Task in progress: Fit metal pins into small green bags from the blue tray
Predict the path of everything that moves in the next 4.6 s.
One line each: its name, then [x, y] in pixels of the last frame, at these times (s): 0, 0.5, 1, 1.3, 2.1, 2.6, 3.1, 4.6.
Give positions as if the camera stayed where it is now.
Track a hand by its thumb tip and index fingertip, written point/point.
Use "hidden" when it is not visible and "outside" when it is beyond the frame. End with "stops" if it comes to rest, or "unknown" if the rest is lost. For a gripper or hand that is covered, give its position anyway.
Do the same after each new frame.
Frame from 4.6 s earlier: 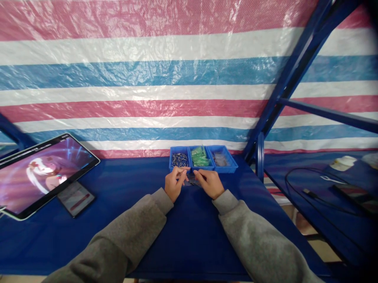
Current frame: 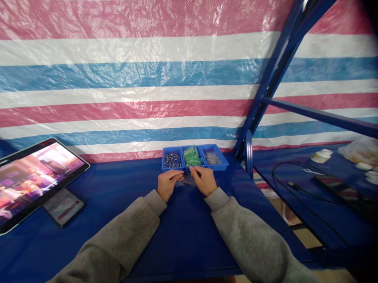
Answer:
right hand: [191, 169]/[194, 178] [190, 170]/[191, 178] [185, 179]/[184, 180] [189, 172]/[188, 175] [186, 175]/[190, 180] [185, 175]/[191, 181] [187, 172]/[192, 181] [192, 173]/[192, 180]

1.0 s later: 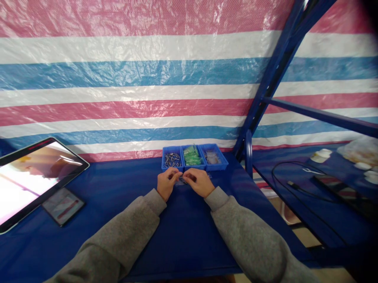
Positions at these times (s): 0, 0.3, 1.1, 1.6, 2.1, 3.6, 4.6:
right hand: [184, 178]/[184, 179] [188, 172]/[188, 174] [185, 174]/[189, 179] [185, 174]/[191, 180] [187, 171]/[192, 180] [192, 172]/[191, 179] [187, 172]/[186, 176]

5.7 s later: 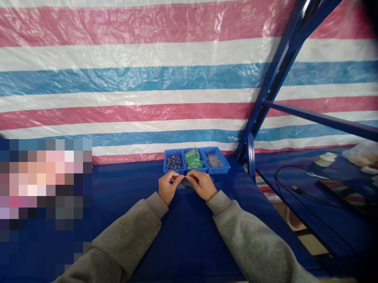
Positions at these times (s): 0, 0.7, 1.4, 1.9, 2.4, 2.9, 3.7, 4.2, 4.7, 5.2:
right hand: [188, 177]/[187, 180] [192, 172]/[191, 176] [188, 177]/[187, 180] [188, 176]/[189, 179] [192, 173]/[191, 176] [189, 176]/[187, 177] [187, 177]/[187, 181] [188, 175]/[191, 184] [193, 171]/[194, 179] [185, 180]/[185, 181]

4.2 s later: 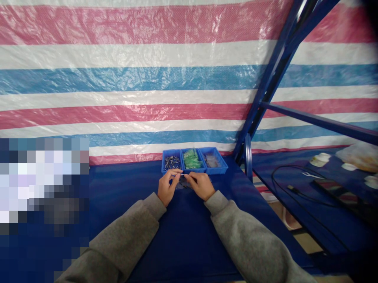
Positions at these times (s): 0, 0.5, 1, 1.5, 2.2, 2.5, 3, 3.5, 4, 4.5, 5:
left hand: [179, 177]/[180, 177] [182, 178]/[185, 177] [181, 178]/[180, 175] [180, 176]/[180, 183] [178, 175]/[179, 177] [179, 177]/[180, 181] [181, 178]/[184, 178] [181, 177]/[185, 174] [182, 178]/[183, 176] [178, 176]/[177, 188] [181, 178]/[182, 178]

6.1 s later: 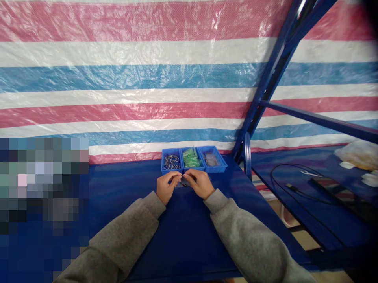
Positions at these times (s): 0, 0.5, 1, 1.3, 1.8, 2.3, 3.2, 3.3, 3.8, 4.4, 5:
bunch of metal pins: hidden [174, 163] [176, 175] [176, 179] stops
left hand: [179, 177]/[181, 176] [175, 164]/[174, 155] [177, 175]/[180, 174] [180, 179]/[183, 178] [181, 175]/[181, 179] [181, 175]/[181, 175] [179, 176]/[180, 177] [180, 177]/[181, 177] [182, 177]/[185, 176] [181, 176]/[182, 174] [181, 177]/[182, 185]
right hand: [185, 175]/[185, 180] [186, 183]/[187, 184] [187, 185]/[186, 186] [187, 183]/[187, 184] [186, 176]/[185, 176] [187, 173]/[186, 175] [188, 172]/[185, 173] [188, 173]/[185, 174] [188, 172]/[186, 175] [187, 172]/[186, 177] [185, 174]/[187, 182]

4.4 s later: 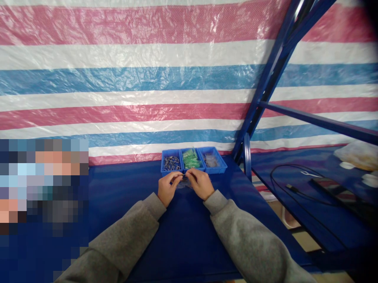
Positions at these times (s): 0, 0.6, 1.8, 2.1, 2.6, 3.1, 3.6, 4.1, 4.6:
left hand: [181, 178]/[182, 176] [181, 178]/[182, 186] [182, 179]/[183, 178] [179, 177]/[181, 178] [179, 176]/[180, 176] [182, 179]/[183, 175] [181, 177]/[181, 175] [181, 177]/[182, 179] [181, 176]/[181, 180]

